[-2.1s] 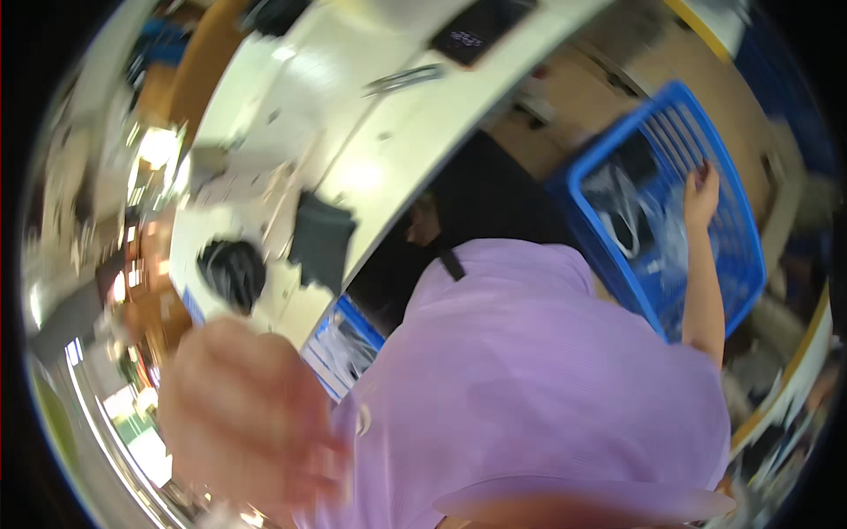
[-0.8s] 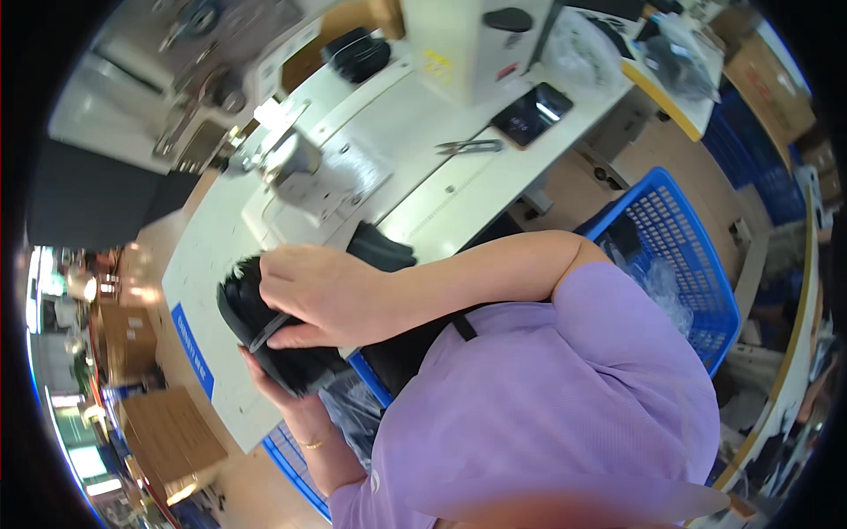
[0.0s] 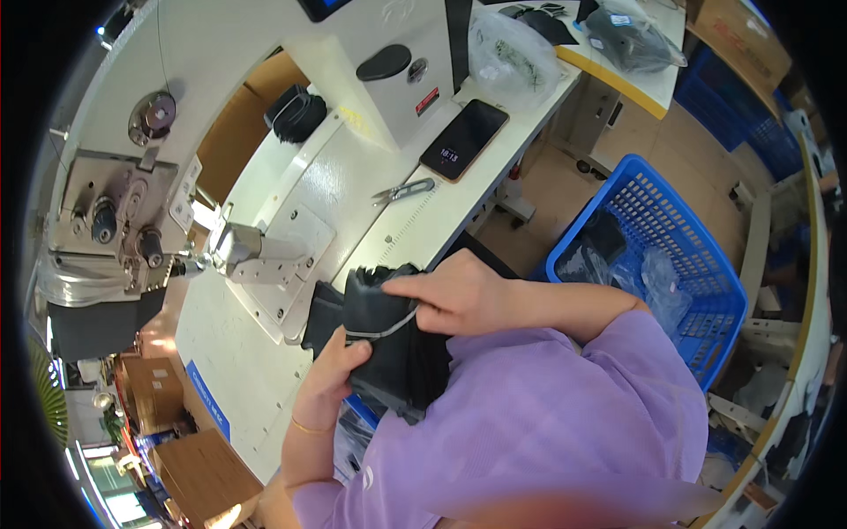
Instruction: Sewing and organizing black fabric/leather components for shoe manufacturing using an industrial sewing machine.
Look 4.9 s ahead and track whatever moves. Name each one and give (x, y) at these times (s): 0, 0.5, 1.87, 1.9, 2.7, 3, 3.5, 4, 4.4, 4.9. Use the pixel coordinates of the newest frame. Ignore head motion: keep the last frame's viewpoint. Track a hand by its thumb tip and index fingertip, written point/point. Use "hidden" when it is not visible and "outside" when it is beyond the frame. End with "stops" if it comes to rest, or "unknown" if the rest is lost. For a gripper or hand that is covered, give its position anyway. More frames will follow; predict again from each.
stack of dark suede pieces: (393, 341) (417, 325) hidden hidden (364, 270) (375, 251) (366, 269) (365, 266) (371, 263) (378, 263)
single dark suede piece: hidden hidden hidden hidden hidden hidden hidden hidden (365, 242) (361, 199)
left hand: (367, 348)/(386, 314) (404, 322)/(409, 291) unknown
right hand: (417, 302)/(384, 284) (530, 115)/(516, 116) (522, 44)/(519, 34) (523, 43)/(520, 34) (385, 267)/(385, 234) (402, 223)/(395, 233) (423, 260)/(354, 258) (413, 266)/(374, 257) (403, 256)/(381, 241) (381, 182)/(364, 171)

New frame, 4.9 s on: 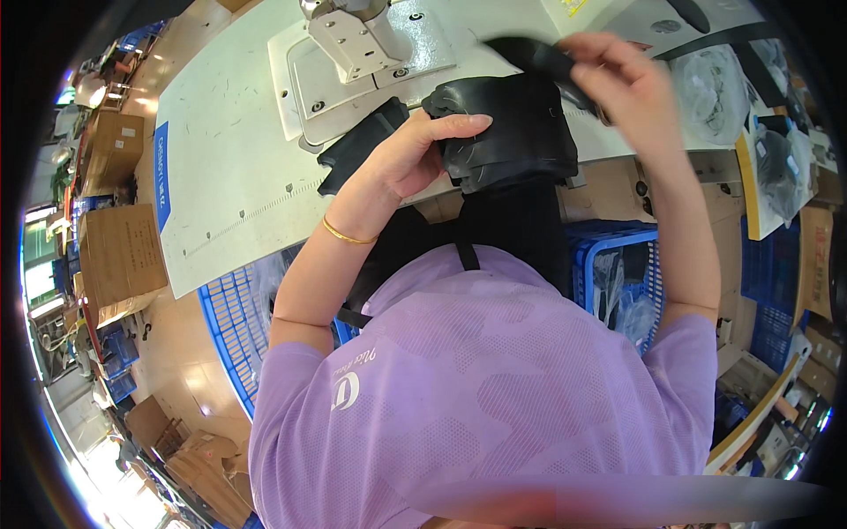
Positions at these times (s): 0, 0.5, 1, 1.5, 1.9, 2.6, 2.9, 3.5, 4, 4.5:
stack of dark suede pieces: (506, 132) (506, 152) (509, 129) (421, 220) (352, 150) (343, 125) stops
stack of glossy black leather pieces: hidden hidden hidden hidden hidden outside outside outside (555, 126) (540, 177)
grey elastic band: hidden hidden hidden hidden hidden hidden hidden hidden (594, 148) (562, 172)
single dark suede piece: (540, 61) (514, 115) (514, 109) hidden hidden hidden hidden hidden hidden hidden
left hand: (481, 116)/(487, 109) (455, 95)/(478, 101) (485, 102)/(499, 109) (330, 151)/(396, 155) (297, 192)/(271, 177) (393, 220)/(374, 196) (300, 221)/(274, 215) (447, 203)/(441, 161) (559, 153)/(528, 98) (524, 149)/(541, 162)
right hand: (581, 69)/(568, 44) (517, 73)/(502, 65) (575, 160)/(579, 99) (479, 200)/(448, 124) (361, 136)/(367, 133) outside outside outside (604, 163)/(611, 110) (592, 187)/(601, 186)

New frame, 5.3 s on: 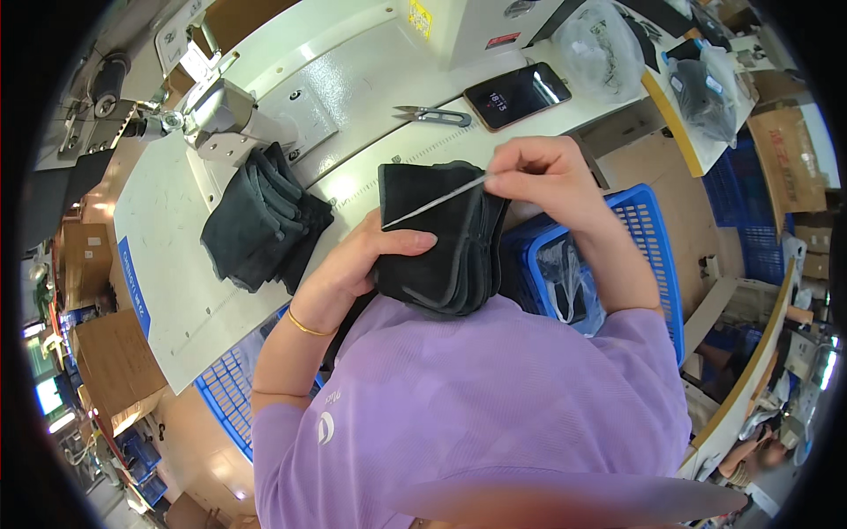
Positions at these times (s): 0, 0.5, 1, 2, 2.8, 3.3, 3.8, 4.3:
stack of glossy black leather pieces: (439, 235) (435, 235) (417, 216) (376, 184) (402, 168) (363, 168) stops
grey elastic band: (437, 202) (425, 176) hidden hidden hidden hidden hidden hidden
single black leather piece: hidden hidden hidden hidden hidden (340, 163) (306, 167) (350, 138)
left hand: (430, 243)/(444, 205) (408, 254)/(434, 199) (377, 219)/(406, 198) (361, 186)/(411, 164) (338, 214)/(401, 190) (372, 209)/(423, 214) (384, 226)/(422, 223) (375, 198)/(429, 198)
right hand: (489, 181)/(489, 180) (469, 173)/(473, 175) (586, 44)/(588, 41) (459, 191)/(442, 98) (382, 170)/(361, 144) (320, 137)/(293, 130) (388, 142)/(346, 137) (412, 132)/(405, 126)

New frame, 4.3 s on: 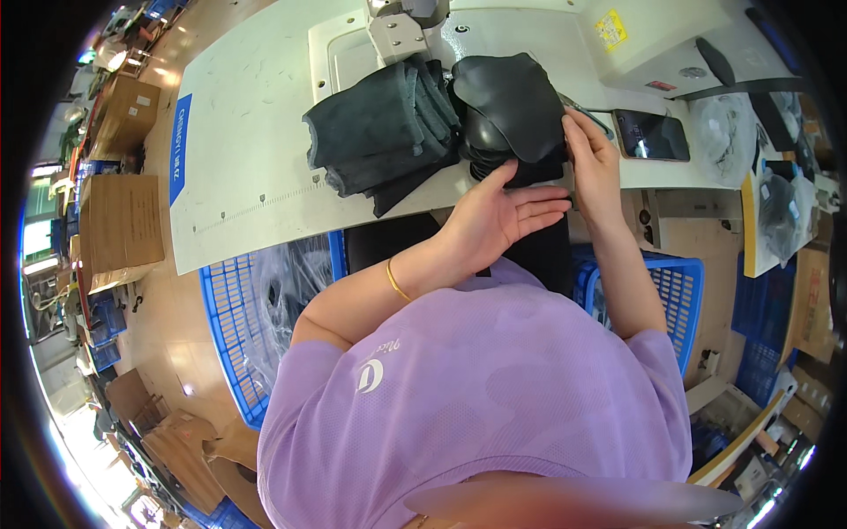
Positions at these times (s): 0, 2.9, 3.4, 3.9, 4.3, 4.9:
right hand: (565, 122)/(554, 112) (577, 136)/(575, 123) (577, 136)/(575, 123) (578, 134)/(575, 125) (576, 134)/(577, 127) (623, 292)/(633, 302)

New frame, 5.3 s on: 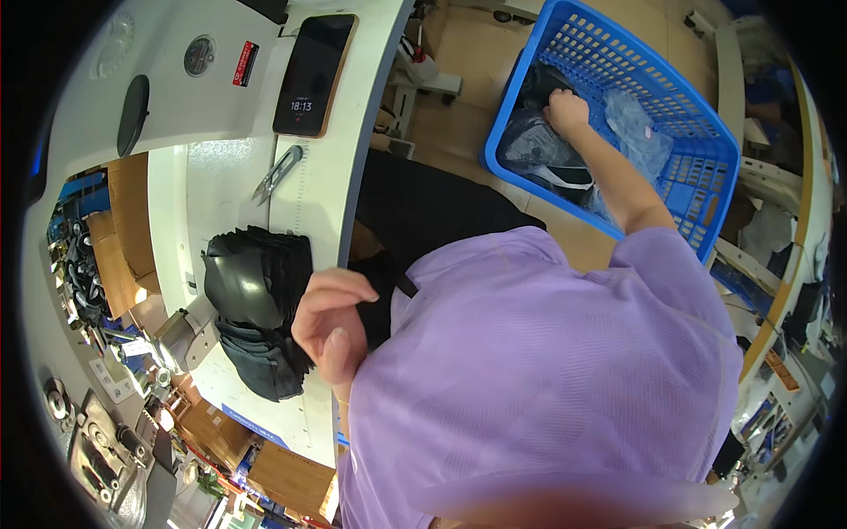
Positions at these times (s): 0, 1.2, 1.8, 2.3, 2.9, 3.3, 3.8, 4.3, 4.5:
seamed black leather piece: (543, 86) (443, 190) (320, 318) (317, 332) (308, 354) (279, 350) (302, 342) (313, 366) (315, 361)
left hand: (345, 338)/(354, 297) (403, 218)/(381, 219) (321, 281)/(322, 265) (335, 313)/(331, 290) (336, 338)/(329, 310) (294, 342)/(287, 324) (289, 358)/(277, 348) (327, 337)/(317, 313) (327, 331)/(320, 313)
right hand: (548, 109)/(559, 99) (424, 142)/(420, 139) (334, 194)/(324, 156) (326, 289)/(320, 270) (307, 301)/(309, 289) (249, 264)/(246, 257) (277, 304)/(281, 293) (282, 339)/(285, 325) (281, 336)/(281, 319)

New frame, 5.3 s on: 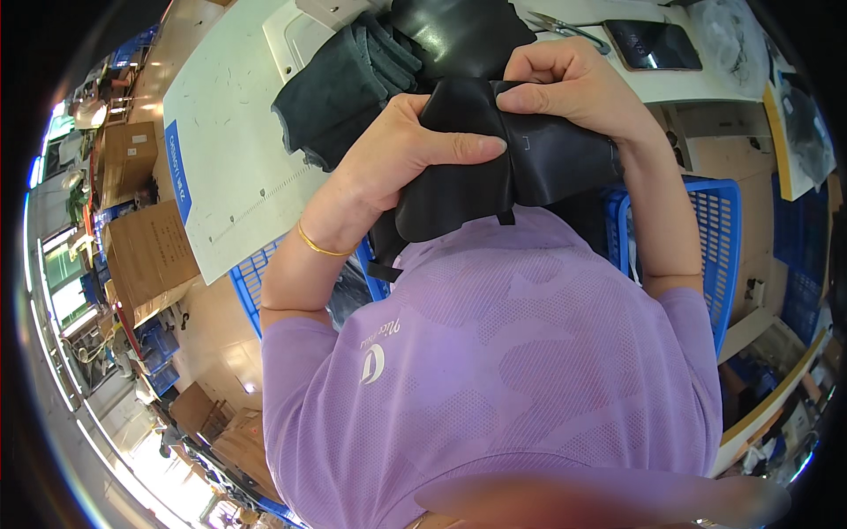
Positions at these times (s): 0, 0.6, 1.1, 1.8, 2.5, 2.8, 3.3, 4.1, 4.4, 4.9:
seamed black leather piece: (506, 156) (506, 152) (506, 151) (509, 138) (501, 99) (498, 98) (495, 99) (496, 102) (499, 105) (533, 104)
left hand: (496, 152)/(494, 129) (488, 147)/(492, 124) (490, 147)/(491, 126) (497, 125)/(499, 114) (469, 93)/(474, 88) (455, 79)/(470, 79) (448, 76)/(463, 79) (450, 78)/(465, 82) (474, 99)/(475, 89) (439, 50)/(476, 48)
right hand: (502, 104)/(518, 103) (495, 96)/(513, 97) (490, 98)/(506, 101) (505, 84)/(512, 87) (531, 96)/(524, 78) (532, 96)/(523, 80) (522, 94)/(516, 89) (525, 96)/(519, 90) (528, 99)/(522, 89) (563, 104)/(560, 92)

